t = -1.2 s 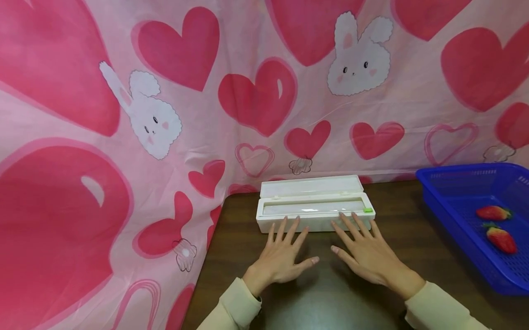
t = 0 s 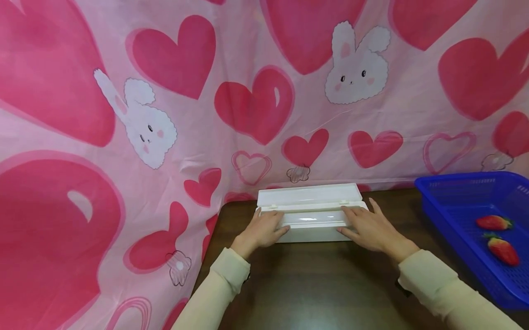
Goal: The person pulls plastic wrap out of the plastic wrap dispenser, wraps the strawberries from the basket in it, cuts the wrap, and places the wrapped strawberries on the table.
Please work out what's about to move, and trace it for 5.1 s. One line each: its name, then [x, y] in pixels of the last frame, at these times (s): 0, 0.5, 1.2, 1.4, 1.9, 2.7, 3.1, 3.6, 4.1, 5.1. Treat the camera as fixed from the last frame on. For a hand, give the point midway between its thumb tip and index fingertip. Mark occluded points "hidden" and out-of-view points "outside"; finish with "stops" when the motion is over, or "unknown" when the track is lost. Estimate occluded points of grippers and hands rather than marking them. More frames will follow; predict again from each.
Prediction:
clear plastic wrap: [312, 218] [312, 218] [310, 212] [310, 211] stops
left hand: [287, 224] [282, 220] [276, 217] [275, 216] [275, 211] [273, 207] [279, 210] [274, 210] [272, 210] [265, 208]
right hand: [342, 220] [345, 216] [349, 215] [349, 215] [350, 211] [348, 204] [346, 207] [347, 211] [350, 211] [356, 207]

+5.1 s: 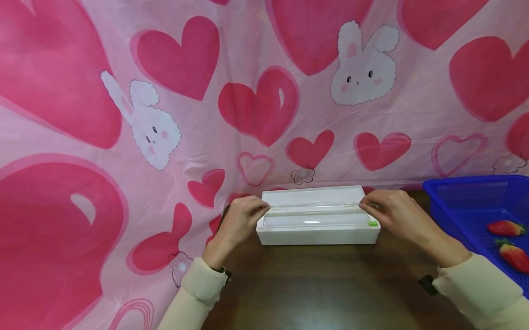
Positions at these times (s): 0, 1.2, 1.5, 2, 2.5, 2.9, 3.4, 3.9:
clear plastic wrap: [314, 210] [322, 230] [324, 245] [325, 276] [325, 279] [325, 280] [326, 282] [322, 290]
left hand: [269, 210] [260, 240] [260, 259] [265, 307] [277, 329] [277, 326] [276, 326] [297, 288]
right hand: [363, 211] [390, 242] [394, 268] [381, 302] outside outside outside [353, 291]

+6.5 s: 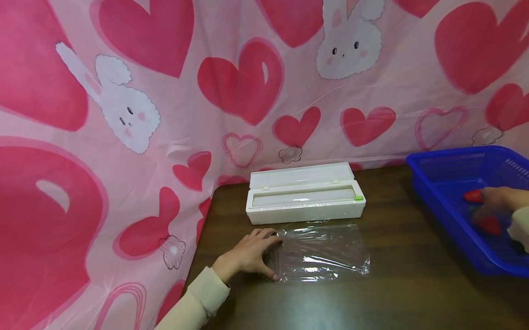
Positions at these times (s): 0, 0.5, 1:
left hand: [281, 260] [282, 261] [278, 246]

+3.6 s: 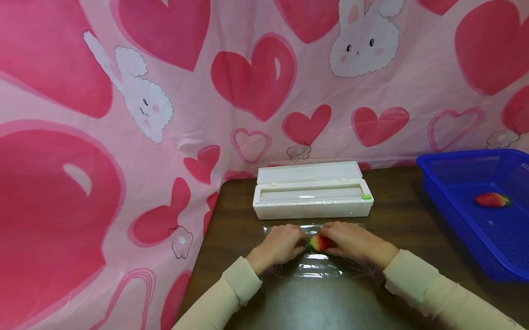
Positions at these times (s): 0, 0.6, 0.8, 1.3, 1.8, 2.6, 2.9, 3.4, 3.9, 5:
clear plastic wrap: [319, 252] [318, 251] [318, 251] [318, 248] [318, 248] [318, 245] [318, 241] stops
left hand: [306, 249] [278, 274] [272, 279] [273, 271] [277, 270] [276, 262] [277, 253] [277, 242] [277, 235] [285, 241]
right hand: [325, 249] [370, 276] [375, 280] [373, 275] [373, 268] [370, 261] [371, 253] [369, 244] [366, 240] [355, 239]

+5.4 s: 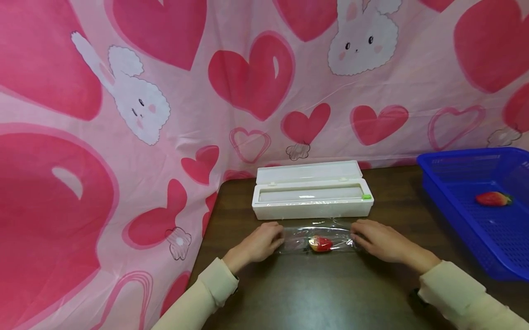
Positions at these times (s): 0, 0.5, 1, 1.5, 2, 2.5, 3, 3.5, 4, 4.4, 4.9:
left hand: [284, 244] [283, 242] [279, 242] [298, 250] [278, 252] [280, 255] [279, 255] [279, 249] [278, 246] [276, 247] [274, 243]
right hand: [353, 242] [353, 241] [355, 242] [341, 248] [364, 249] [356, 253] [355, 255] [357, 252] [354, 252] [355, 247] [357, 245]

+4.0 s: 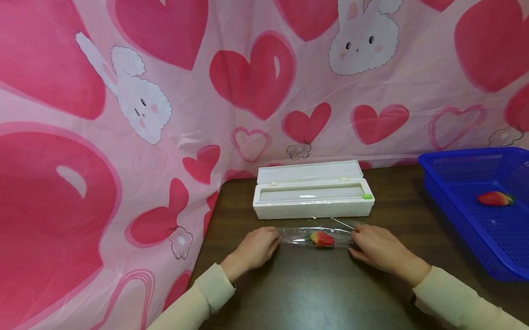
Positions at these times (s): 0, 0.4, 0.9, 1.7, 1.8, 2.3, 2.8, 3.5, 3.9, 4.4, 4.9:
clear plastic wrap: [317, 237] [316, 236] [317, 234] [315, 230] [315, 230] [317, 228] [317, 230] [324, 232] [352, 231] stops
red strawberry: [322, 238] [322, 238] [321, 236] [321, 231] [321, 231] [320, 227] [321, 228] [322, 229] [322, 229] [322, 229] hidden
left hand: [279, 246] [277, 246] [275, 243] [271, 228] [272, 226] [292, 230] [286, 235] [275, 237] [302, 215] [354, 199] [374, 199]
right hand: [355, 251] [356, 246] [358, 244] [358, 224] [359, 219] [344, 232] [351, 234] [373, 230] [363, 196] [362, 196] [368, 204]

